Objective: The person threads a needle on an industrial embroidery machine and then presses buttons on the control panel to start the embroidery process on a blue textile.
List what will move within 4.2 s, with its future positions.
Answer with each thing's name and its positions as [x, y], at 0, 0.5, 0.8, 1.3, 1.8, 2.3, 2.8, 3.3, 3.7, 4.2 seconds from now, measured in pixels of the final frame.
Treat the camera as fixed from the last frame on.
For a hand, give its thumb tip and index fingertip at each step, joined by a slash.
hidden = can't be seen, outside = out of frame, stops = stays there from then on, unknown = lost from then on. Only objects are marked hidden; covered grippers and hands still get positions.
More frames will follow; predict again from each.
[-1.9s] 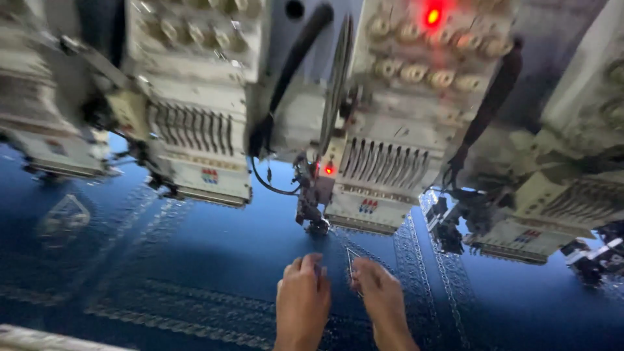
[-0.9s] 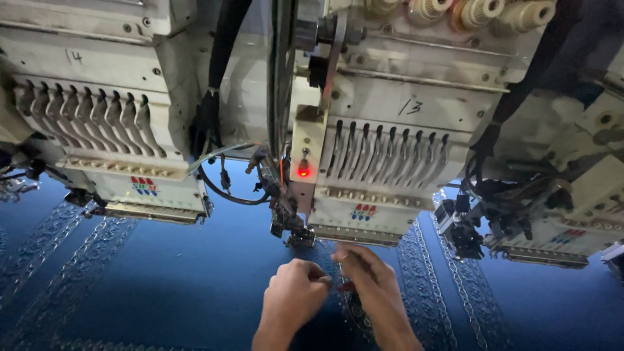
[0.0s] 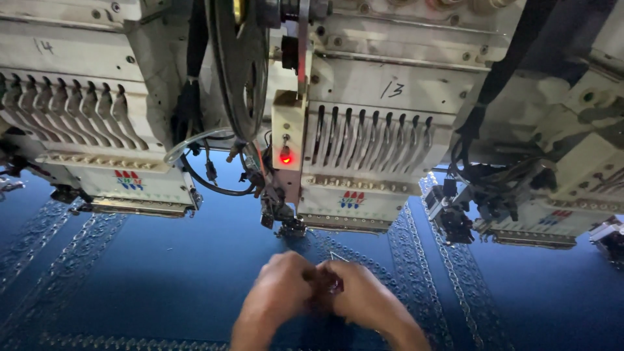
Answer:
left hand: [307, 290]/[316, 289] [321, 250]/[324, 258] [309, 237]/[309, 258] [322, 247]/[314, 269] [319, 257]/[322, 263] [307, 233]/[312, 262] [324, 246]/[312, 275] [316, 257]/[319, 262] [313, 252]/[311, 265] [314, 252]/[318, 250]
right hand: [319, 300]/[311, 282] [328, 262]/[320, 266] [329, 258]/[323, 263] [328, 260]/[324, 269] [332, 263]/[324, 264] [330, 258]/[324, 261] [327, 262]/[319, 259] [328, 261]/[324, 259] [326, 263]/[322, 265] [339, 251]/[337, 247]

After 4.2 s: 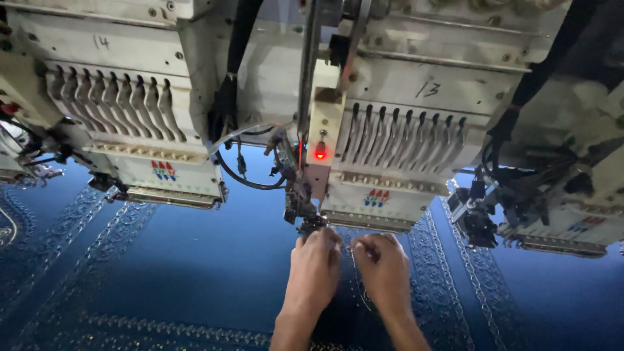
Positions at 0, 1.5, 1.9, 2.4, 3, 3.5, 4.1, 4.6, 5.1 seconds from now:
left hand: [334, 247]/[337, 245] [338, 258]/[336, 230] [338, 258]/[335, 230] [339, 258]/[333, 233] [338, 255]/[332, 233] [337, 256]/[331, 233] [336, 256]/[333, 236] [341, 249]/[343, 241] [341, 245]/[344, 251]
right hand: [359, 246]/[356, 243] [351, 241]/[352, 244] [350, 237]/[351, 240] [350, 238]/[351, 236] [350, 237]/[351, 234] [348, 238]/[352, 233] [349, 238]/[352, 232] [355, 244]/[350, 230] [374, 242]/[363, 239]

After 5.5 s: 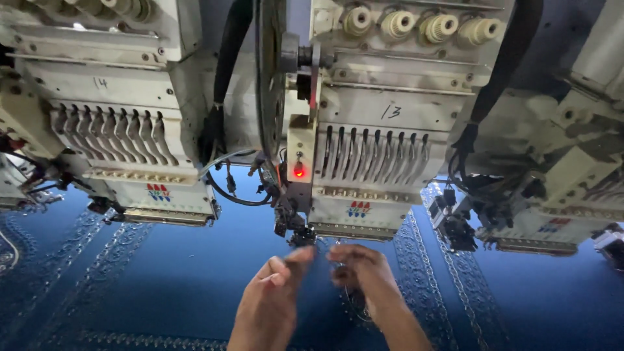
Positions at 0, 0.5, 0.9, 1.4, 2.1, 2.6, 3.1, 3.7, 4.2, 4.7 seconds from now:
thin embroidery thread: [323, 253] [328, 255] [323, 256] [320, 249] [324, 256] [322, 247] [315, 249] [312, 268] [319, 251] [311, 234]
left hand: [286, 274]/[286, 277] [316, 285]/[320, 299] [309, 283]/[311, 295] [306, 243]/[307, 227] [310, 247]/[308, 239] [308, 247]/[310, 241] [303, 245]/[304, 238] [311, 255]/[313, 259] [326, 323]/[330, 334] [312, 298]/[313, 298]
right hand: [336, 254]/[330, 250] [333, 232]/[341, 226] [334, 229]/[331, 235] [343, 256]/[333, 262] [347, 257]/[333, 261] [329, 258]/[327, 243] [322, 258]/[321, 251] [313, 295]/[307, 288] [325, 250]/[324, 269] [316, 234]/[312, 239]

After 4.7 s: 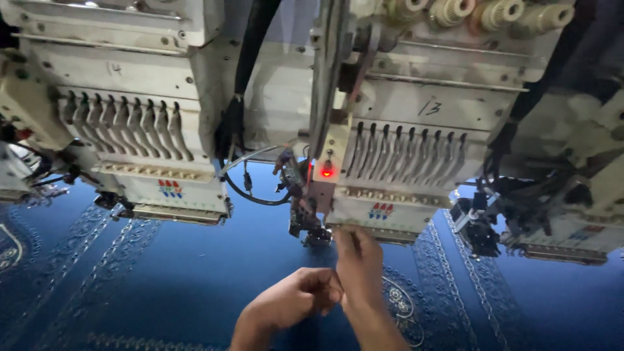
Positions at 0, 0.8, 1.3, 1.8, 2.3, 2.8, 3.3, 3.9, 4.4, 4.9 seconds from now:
left hand: [334, 300]/[335, 300] outside unknown

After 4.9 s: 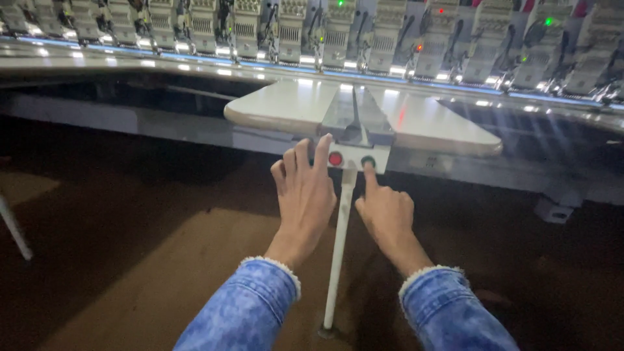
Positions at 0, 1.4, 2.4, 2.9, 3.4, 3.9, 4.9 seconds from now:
left hand: [319, 179]/[327, 139] outside outside outside [229, 10]/[227, 1] [275, 34]/[278, 25] [331, 94]/[331, 89]
right hand: [363, 200]/[369, 163] outside outside [235, 3]/outside [238, 21]/[250, 17] [279, 37]/[288, 34] [336, 84]/[346, 85]

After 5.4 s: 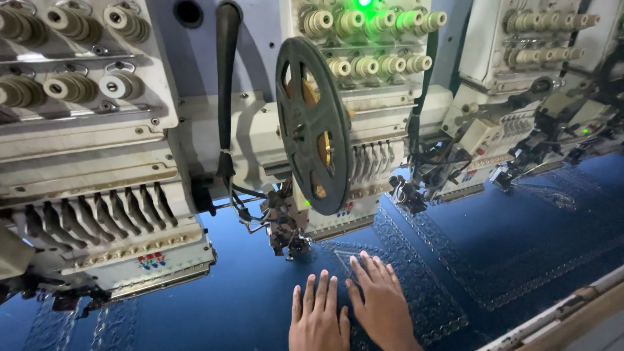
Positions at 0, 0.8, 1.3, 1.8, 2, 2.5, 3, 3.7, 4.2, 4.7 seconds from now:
thin embroidery thread: hidden hidden hidden hidden hidden hidden [278, 276] [266, 269] [282, 292] [277, 253]
left hand: [347, 308]/[333, 277] [339, 340]/[317, 305] outside/[291, 322] outside/[261, 335] outside/[270, 337] [320, 333]/[292, 314] [276, 309]/[277, 315] [266, 298]/[266, 303] [273, 280]/[286, 275] [267, 297]/[285, 281]
right hand: [347, 282]/[352, 258] [337, 320]/[352, 289] [317, 334]/[317, 302] [285, 350]/[284, 312] [295, 350]/[292, 312] [322, 310]/[312, 295] [289, 278]/[289, 270] [260, 243]/[262, 243] [283, 319]/[300, 325] [277, 233]/[276, 230]

